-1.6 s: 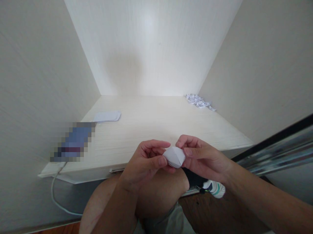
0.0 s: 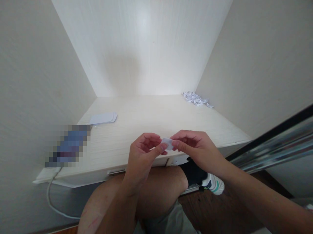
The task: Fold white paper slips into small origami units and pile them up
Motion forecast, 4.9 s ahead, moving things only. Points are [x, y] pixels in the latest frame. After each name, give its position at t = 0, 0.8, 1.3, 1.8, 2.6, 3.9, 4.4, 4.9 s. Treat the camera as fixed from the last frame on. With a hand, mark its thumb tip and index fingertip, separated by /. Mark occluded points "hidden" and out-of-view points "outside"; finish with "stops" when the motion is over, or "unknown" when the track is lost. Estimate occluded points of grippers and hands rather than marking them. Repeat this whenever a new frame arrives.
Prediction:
small folded white paper slip: [167, 144] [168, 148] [170, 149] [166, 150] [160, 150] [155, 111] [153, 112] [156, 116]
left hand: [168, 143]/[161, 140] [166, 151]/[166, 141] [164, 148]/[167, 148] [166, 147]/[163, 143] [160, 143]/[156, 138] [156, 111]/[153, 110] [155, 112]/[150, 111] [159, 118]/[155, 114]
right hand: [171, 143]/[169, 143] [174, 147]/[169, 147] [171, 149]/[168, 151] [169, 145]/[167, 150] [162, 147]/[165, 158] [156, 110]/[157, 116] [155, 113]/[156, 119] [157, 115]/[160, 120]

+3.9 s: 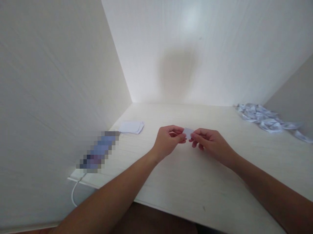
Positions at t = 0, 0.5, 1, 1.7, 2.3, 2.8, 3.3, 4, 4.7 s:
small folded white paper slip: [188, 133] [184, 134] [188, 141] [187, 142] [187, 158] [187, 163] [188, 164] [185, 167] [185, 163]
left hand: [190, 135]/[185, 132] [187, 136]/[180, 131] [192, 145]/[187, 137] [194, 147]/[187, 136] [183, 159]/[185, 157] [184, 164]/[182, 168] [179, 170]/[191, 168] unknown
right hand: [189, 133]/[190, 140] [186, 136]/[187, 143] [190, 139]/[193, 147] [190, 141]/[190, 146] [186, 155]/[185, 151] [189, 165]/[189, 166] [197, 170]/[190, 166] [204, 184]/[189, 171] [193, 180]/[185, 164]

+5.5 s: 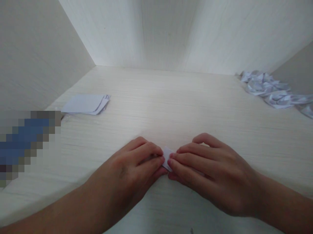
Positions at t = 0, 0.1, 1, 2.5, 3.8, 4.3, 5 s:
small folded white paper slip: [167, 159] [167, 157] [164, 154] [170, 152] [167, 145] [166, 146] [164, 145]
left hand: [166, 166]/[167, 168] [163, 165]/[166, 167] [153, 163]/[159, 165] [162, 146]/[168, 150] [156, 141]/[165, 143] [157, 149]/[166, 142] [153, 163]/[160, 153]
right hand: [177, 170]/[171, 170] [182, 170]/[169, 167] [172, 157]/[169, 168] [180, 151]/[174, 156] [178, 141]/[166, 145] [177, 151]/[165, 141] [180, 154]/[166, 144]

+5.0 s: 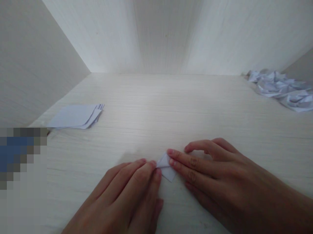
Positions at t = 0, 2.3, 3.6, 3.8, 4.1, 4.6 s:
small folded white paper slip: [165, 166] [165, 168] [180, 143] [198, 154] [201, 160] [214, 171]
left hand: [152, 193]/[161, 177] [154, 190]/[161, 171] [190, 150]/[165, 136] [213, 169]/[180, 144] [211, 172]/[194, 144] [217, 179]/[217, 167]
right hand: [187, 180]/[168, 164] [183, 195]/[171, 165] [212, 151]/[202, 140] [215, 165]/[212, 159] [213, 167]/[210, 165] [223, 177]/[216, 171]

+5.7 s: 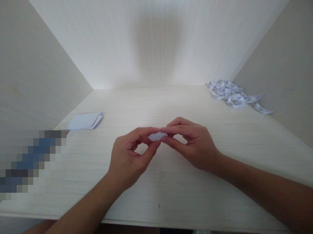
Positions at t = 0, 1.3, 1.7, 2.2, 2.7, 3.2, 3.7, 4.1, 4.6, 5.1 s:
small folded white paper slip: [157, 136] [157, 137] [156, 137] [156, 136] [155, 137] [152, 138] [151, 137] [153, 138] [154, 137] [156, 136]
left hand: [159, 142]/[159, 130] [161, 138]/[156, 131] [160, 141]/[156, 133] [158, 139]/[156, 132] [158, 140]/[156, 126] [159, 140]/[156, 123] [158, 140]/[155, 122] [161, 140]/[156, 127] [161, 138]/[160, 136] [161, 138]/[161, 134]
right hand: [163, 138]/[156, 132] [162, 140]/[156, 138] [162, 138]/[159, 135] [162, 140]/[161, 137] [164, 140]/[161, 140] [161, 141]/[160, 141] [163, 139]/[160, 143] [163, 136]/[162, 141] [160, 138]/[160, 141] [161, 134]/[163, 142]

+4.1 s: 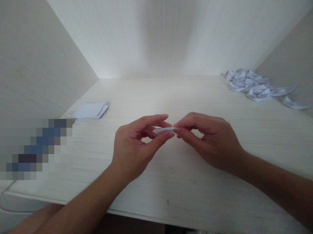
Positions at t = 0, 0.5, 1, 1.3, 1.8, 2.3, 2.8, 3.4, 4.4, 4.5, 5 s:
small folded white paper slip: [164, 131] [166, 129] [168, 128] [169, 129] [171, 132] [170, 138] [168, 143] [170, 143] [172, 133] [171, 129] [171, 127]
left hand: [173, 133]/[168, 117] [174, 130]/[173, 129] [174, 130]/[174, 126] [174, 130]/[174, 128] [175, 132]/[176, 131] [171, 130]/[170, 142] [175, 138]/[165, 145] [176, 135]/[163, 143] [170, 126]/[171, 127] [166, 122]/[168, 124] [165, 124]/[164, 125]
right hand: [175, 129]/[174, 134] [173, 130]/[173, 134] [174, 126]/[175, 136] [174, 129]/[174, 134] [174, 129]/[174, 138] [170, 134]/[172, 144] [167, 138]/[173, 150] [173, 139]/[180, 151] [176, 129]/[176, 139] [176, 130]/[173, 133] [178, 126]/[175, 132]

